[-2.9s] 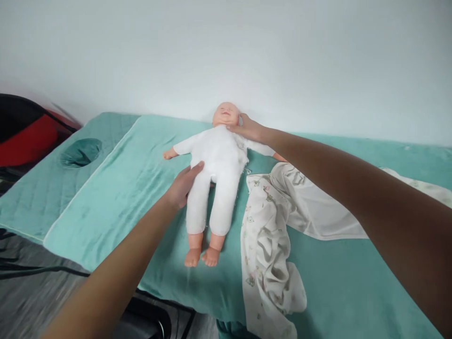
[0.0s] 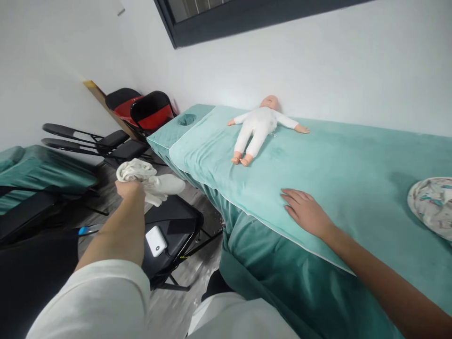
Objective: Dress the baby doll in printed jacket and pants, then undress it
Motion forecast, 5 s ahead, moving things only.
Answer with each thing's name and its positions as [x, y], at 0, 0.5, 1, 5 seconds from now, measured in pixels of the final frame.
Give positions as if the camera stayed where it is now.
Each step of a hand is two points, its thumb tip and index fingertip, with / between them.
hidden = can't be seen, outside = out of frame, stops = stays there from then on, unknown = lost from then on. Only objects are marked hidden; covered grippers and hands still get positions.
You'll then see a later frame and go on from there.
cream baby clothes with faint print: [146, 181] [167, 220] [171, 225] hidden
left hand: [142, 173]/[137, 179] [163, 208]/[158, 205] [174, 223]/[171, 214] unknown
right hand: [287, 207]/[278, 199] [288, 206]/[283, 198] [288, 206]/[282, 198] [426, 271]/[417, 258]

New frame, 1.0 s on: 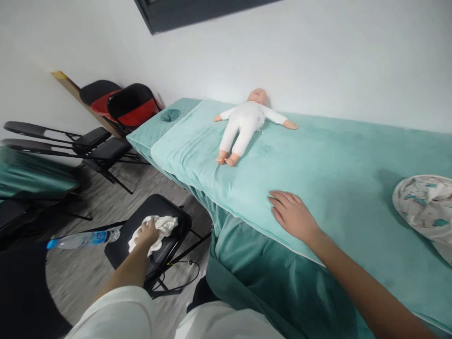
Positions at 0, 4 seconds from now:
right hand: [274, 208]/[268, 200] [408, 275]/[399, 260]

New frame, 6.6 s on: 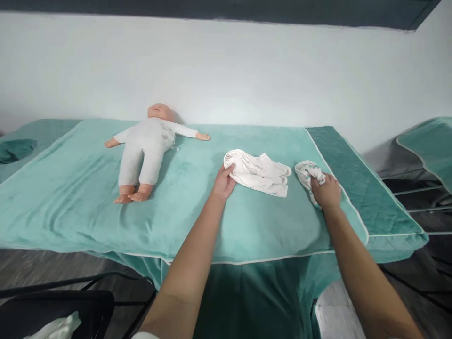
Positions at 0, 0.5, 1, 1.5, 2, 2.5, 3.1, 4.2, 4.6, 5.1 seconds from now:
white printed baby jacket: [258, 173] [258, 173] [257, 179] [262, 182] [251, 171] [252, 199] [239, 196] [238, 171] stops
white baby pants with teal print: [311, 178] [324, 180] stops
left hand: [236, 164]/[236, 159] [235, 163]/[236, 159] [238, 162]/[241, 163] [254, 148]/[255, 148] [192, 153]/[202, 145] [205, 172]/[198, 174] [227, 183]/[225, 176] [228, 155]/[222, 148] [229, 157]/[219, 150] [230, 165]/[219, 159]
right hand: [319, 174]/[322, 170] [291, 173]/[300, 155] [244, 166]/[239, 160] [258, 157]/[268, 158] [302, 150]/[291, 147] [302, 172]/[293, 169] [243, 185]/[238, 177] [248, 156]/[255, 150] [248, 156]/[254, 152] [241, 163]/[246, 154]

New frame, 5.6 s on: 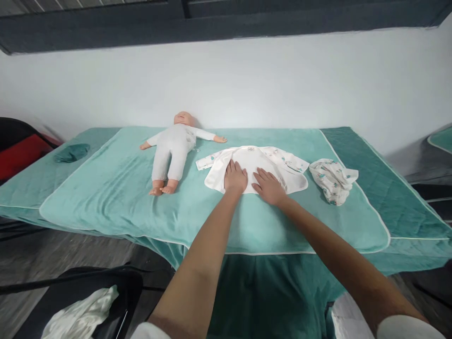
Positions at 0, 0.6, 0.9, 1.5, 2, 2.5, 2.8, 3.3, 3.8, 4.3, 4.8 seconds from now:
left hand: [244, 169]/[235, 162] [243, 168]/[237, 161] [244, 166]/[240, 158] [246, 162]/[246, 157] [246, 162]/[246, 157] unknown
right hand: [253, 184]/[252, 174] [296, 162]/[299, 160] [308, 149]/[308, 141] [305, 158]/[304, 153] [309, 156]/[308, 149] [303, 155]/[305, 148] [306, 152]/[308, 146] [291, 154]/[291, 149] [285, 151]/[286, 153] [284, 154]/[280, 148] [272, 162]/[271, 152]

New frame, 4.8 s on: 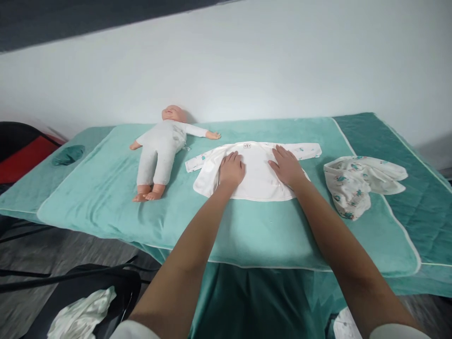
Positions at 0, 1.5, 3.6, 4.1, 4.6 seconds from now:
baby doll with white cloth body: [164, 139] [164, 139] [192, 144] [243, 160] [252, 157]
left hand: [241, 163]/[243, 158] [225, 160]/[225, 152] [170, 147]/[180, 144] [235, 164]/[236, 157] unknown
right hand: [270, 162]/[270, 150] [270, 164]/[269, 155] [187, 109]/[202, 104] unknown

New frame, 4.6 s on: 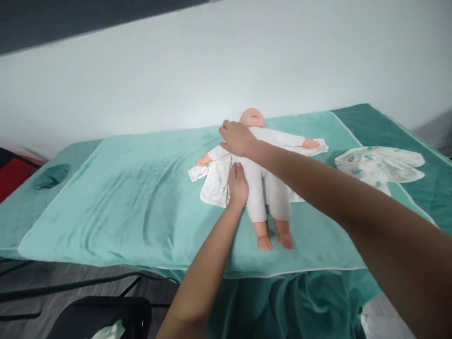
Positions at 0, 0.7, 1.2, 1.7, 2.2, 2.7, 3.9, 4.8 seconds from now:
baby doll with white cloth body: [261, 158] [264, 159] [268, 155] [267, 156] [264, 160] [265, 156] [257, 164] [254, 164]
white printed baby jacket: [220, 183] [238, 187] [236, 185] [236, 185] [238, 183] [235, 183] [247, 176] [242, 170]
right hand: [223, 144]/[224, 136] [219, 155]/[223, 150] [223, 154]/[235, 153] [223, 154]/[236, 153] [244, 141]/[244, 136] [280, 137]/[281, 130] [271, 149]/[269, 137] [270, 150]/[268, 138]

